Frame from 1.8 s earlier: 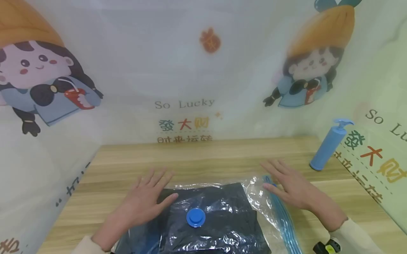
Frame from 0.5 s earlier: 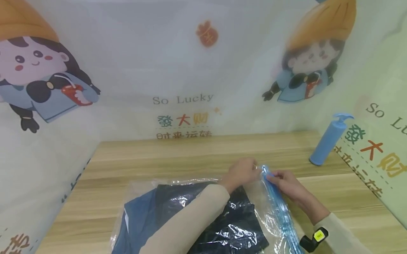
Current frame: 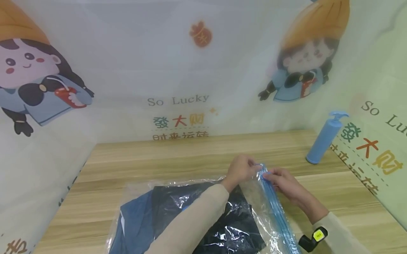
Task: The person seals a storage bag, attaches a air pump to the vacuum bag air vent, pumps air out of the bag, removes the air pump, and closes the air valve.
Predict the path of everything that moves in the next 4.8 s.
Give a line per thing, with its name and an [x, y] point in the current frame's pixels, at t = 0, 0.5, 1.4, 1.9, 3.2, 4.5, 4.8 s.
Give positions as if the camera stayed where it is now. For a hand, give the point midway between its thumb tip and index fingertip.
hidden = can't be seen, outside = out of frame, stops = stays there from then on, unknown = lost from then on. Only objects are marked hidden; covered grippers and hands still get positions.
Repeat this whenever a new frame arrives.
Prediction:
clear vacuum storage bag with clothes: [200, 222] [199, 222] [198, 221] [198, 220] [193, 214] [191, 212] [190, 212]
small blue zipper slider: [265, 175] [267, 186] [268, 197] [269, 203] [269, 215] [271, 221] [273, 224]
left hand: [251, 165] [249, 161] [248, 162] [248, 162] [253, 162] [248, 155] [247, 154]
right hand: [254, 173] [258, 182] [262, 192] [264, 199] [261, 209] [265, 216] [267, 218]

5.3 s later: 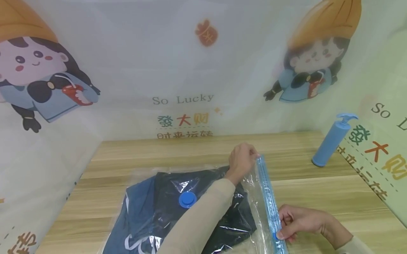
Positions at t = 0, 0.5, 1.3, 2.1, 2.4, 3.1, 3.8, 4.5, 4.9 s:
clear vacuum storage bag with clothes: [193, 211] [194, 211] [193, 211] [194, 209] [195, 209] [196, 209] [199, 205] stops
small blue zipper slider: [278, 236] [280, 242] [280, 249] [290, 247] [290, 247] [290, 247] [290, 247] hidden hidden
round blue valve cap: [187, 199] [187, 199] [187, 199] [187, 199] [187, 199] [187, 199] [187, 199] [179, 194] [177, 194]
left hand: [250, 153] [250, 152] [249, 151] [247, 150] [233, 159] [177, 196] unknown
right hand: [272, 228] [274, 235] [271, 239] [265, 208] [266, 199] [264, 196] [254, 180] [185, 186] [185, 187]

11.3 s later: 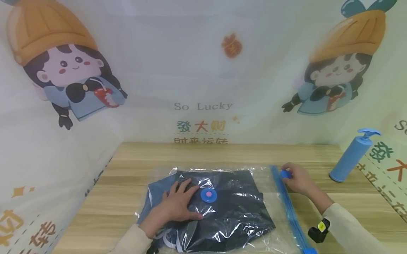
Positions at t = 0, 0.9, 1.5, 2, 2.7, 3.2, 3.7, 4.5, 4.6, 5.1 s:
round blue valve cap: [286, 175] [295, 182] stops
blue hand air pump: [352, 157] [352, 157] [352, 157] [352, 156] [351, 157] [342, 150] [302, 140] [246, 149] [242, 152] [225, 158]
right hand: [271, 171] [282, 178] [314, 182] [338, 155] [337, 155] [325, 150] [287, 142] [235, 151] [230, 153] [215, 158]

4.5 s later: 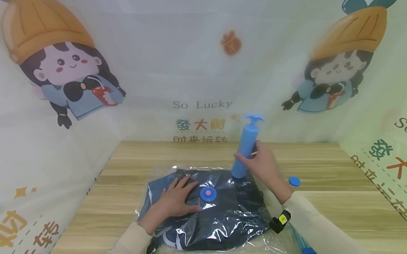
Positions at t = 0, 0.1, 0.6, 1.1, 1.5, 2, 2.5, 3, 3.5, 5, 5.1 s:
blue hand air pump: [245, 147] [242, 150] [225, 156] [215, 165] [211, 169] [212, 174] [211, 172] [207, 172] [215, 173] [209, 168] [210, 168]
right hand: [234, 150] [230, 151] [214, 157] [206, 164] [204, 168] [204, 172] [202, 171] [200, 173] [205, 174] [199, 162] [201, 158]

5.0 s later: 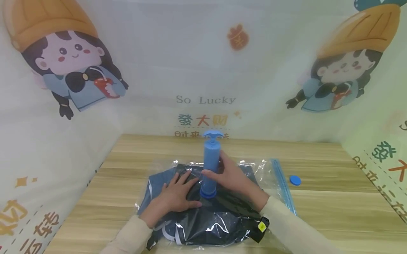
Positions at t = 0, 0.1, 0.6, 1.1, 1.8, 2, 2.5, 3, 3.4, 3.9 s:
right hand: [201, 159] [203, 154] [207, 149] [204, 151] [201, 149] [204, 151] [199, 152] [196, 151] [202, 152] [198, 154]

